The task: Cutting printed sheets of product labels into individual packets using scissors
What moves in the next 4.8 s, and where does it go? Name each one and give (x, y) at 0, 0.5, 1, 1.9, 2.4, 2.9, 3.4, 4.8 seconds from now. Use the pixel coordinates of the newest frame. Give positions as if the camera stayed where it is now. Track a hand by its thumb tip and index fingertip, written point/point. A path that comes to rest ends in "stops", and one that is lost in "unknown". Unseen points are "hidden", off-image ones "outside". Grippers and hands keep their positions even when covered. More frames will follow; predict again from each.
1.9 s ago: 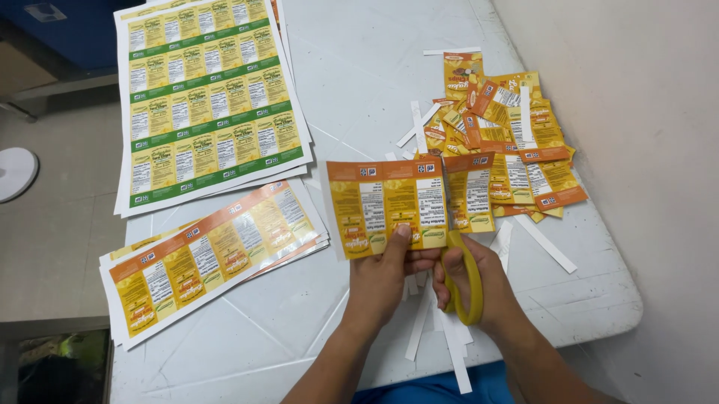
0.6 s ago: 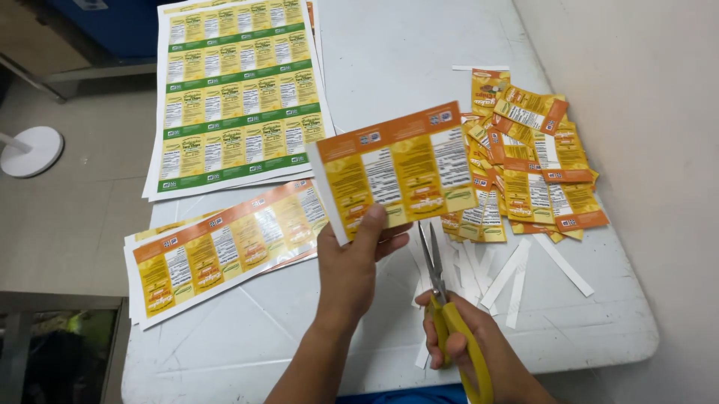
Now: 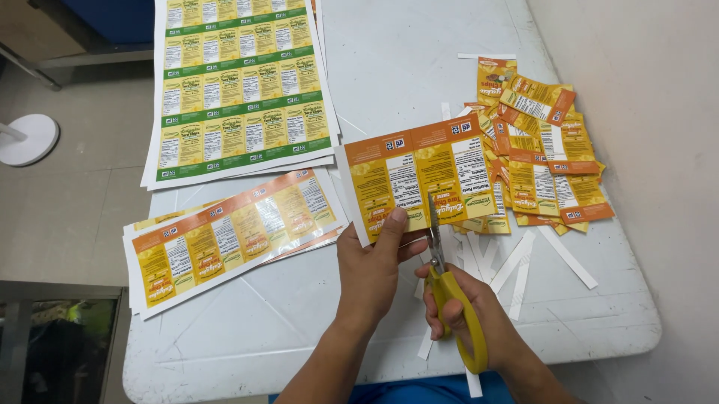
yellow-handled scissors: (447, 285) (448, 287) (447, 284) (447, 280) (452, 278) (451, 279) (456, 277) (458, 275)
orange-yellow label piece with white margin: (384, 189) (385, 190) (386, 190) (388, 188) (400, 204) (401, 204) (409, 217) (411, 230)
orange-yellow product label: (455, 172) (456, 173) (456, 172) (457, 170) (469, 191) (468, 192) (473, 206) (470, 216)
left hand: (402, 210)/(400, 202) (403, 212)/(401, 204) (403, 211)/(404, 203) (405, 211)/(407, 203) (416, 228)/(417, 221) (417, 229)/(419, 225) (423, 240)/(427, 235) (425, 252)/(430, 245)
right hand: (453, 305)/(415, 277) (454, 305)/(416, 276) (450, 304)/(416, 278) (441, 298)/(419, 278) (459, 303)/(422, 278) (454, 300)/(423, 280) (461, 300)/(428, 289) (457, 298)/(434, 293)

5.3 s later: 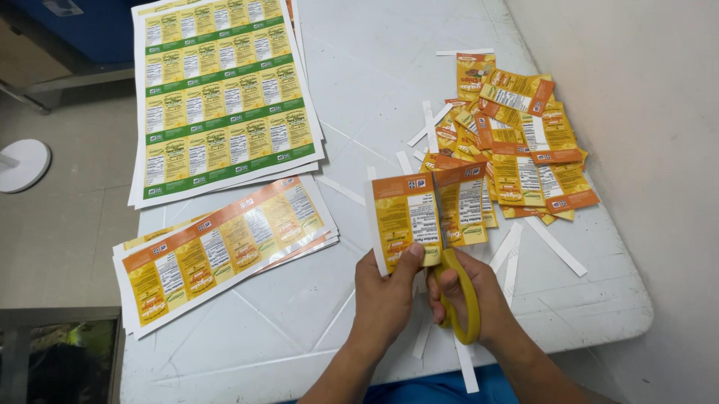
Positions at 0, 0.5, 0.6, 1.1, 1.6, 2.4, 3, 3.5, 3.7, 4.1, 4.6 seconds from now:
yellow-handled scissors: (449, 258) (504, 226) (524, 222) (484, 225) (428, 294) (428, 290) stops
orange-yellow label piece with white margin: (406, 222) (449, 185) (448, 202) (426, 216) (351, 191) (358, 201) (360, 203) (363, 203) stops
orange-yellow product label: (461, 205) (524, 114) stops
left hand: (417, 242)/(424, 241) (457, 209)/(442, 198) (432, 229)/(427, 208) (414, 243)/(408, 211) (343, 205)/(353, 196) (353, 216)/(360, 207) (355, 220)/(363, 208) (358, 218)/(367, 207) stops
right hand: (446, 272)/(428, 278) (495, 213)/(482, 239) (496, 235)/(497, 220) (436, 242)/(453, 232) (441, 315)/(402, 292) (438, 313)/(401, 290) stops

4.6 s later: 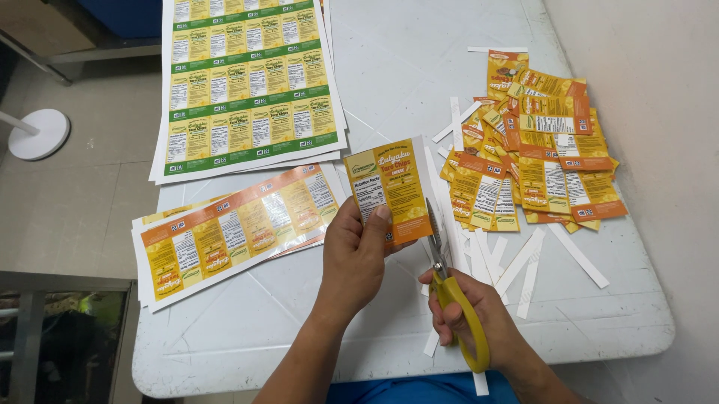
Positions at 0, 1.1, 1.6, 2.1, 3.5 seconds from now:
orange-yellow label piece with white margin: (391, 194) (401, 206) (403, 205) (408, 219) (418, 239)
left hand: (384, 208)/(392, 197) (394, 216)/(403, 208) (396, 216)/(405, 209) (403, 228)/(413, 216) (411, 247)/(424, 238)

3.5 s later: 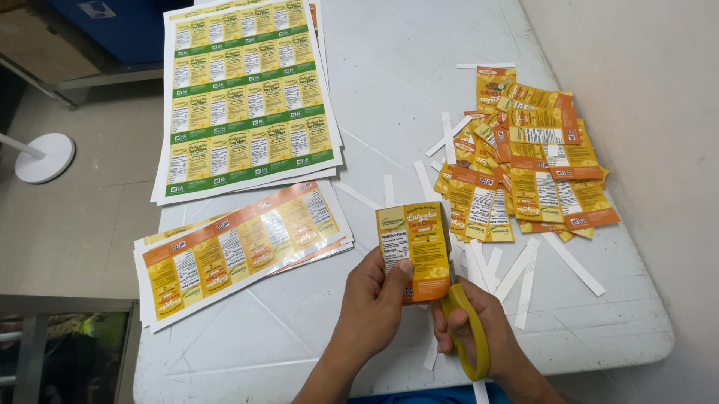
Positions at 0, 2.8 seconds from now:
yellow-handled scissors: (457, 292) (464, 215)
orange-yellow label piece with white margin: (413, 252) (423, 153)
left hand: (406, 261)/(419, 251) (410, 206)/(392, 140)
right hand: (455, 316)/(427, 299) (471, 238)/(476, 201)

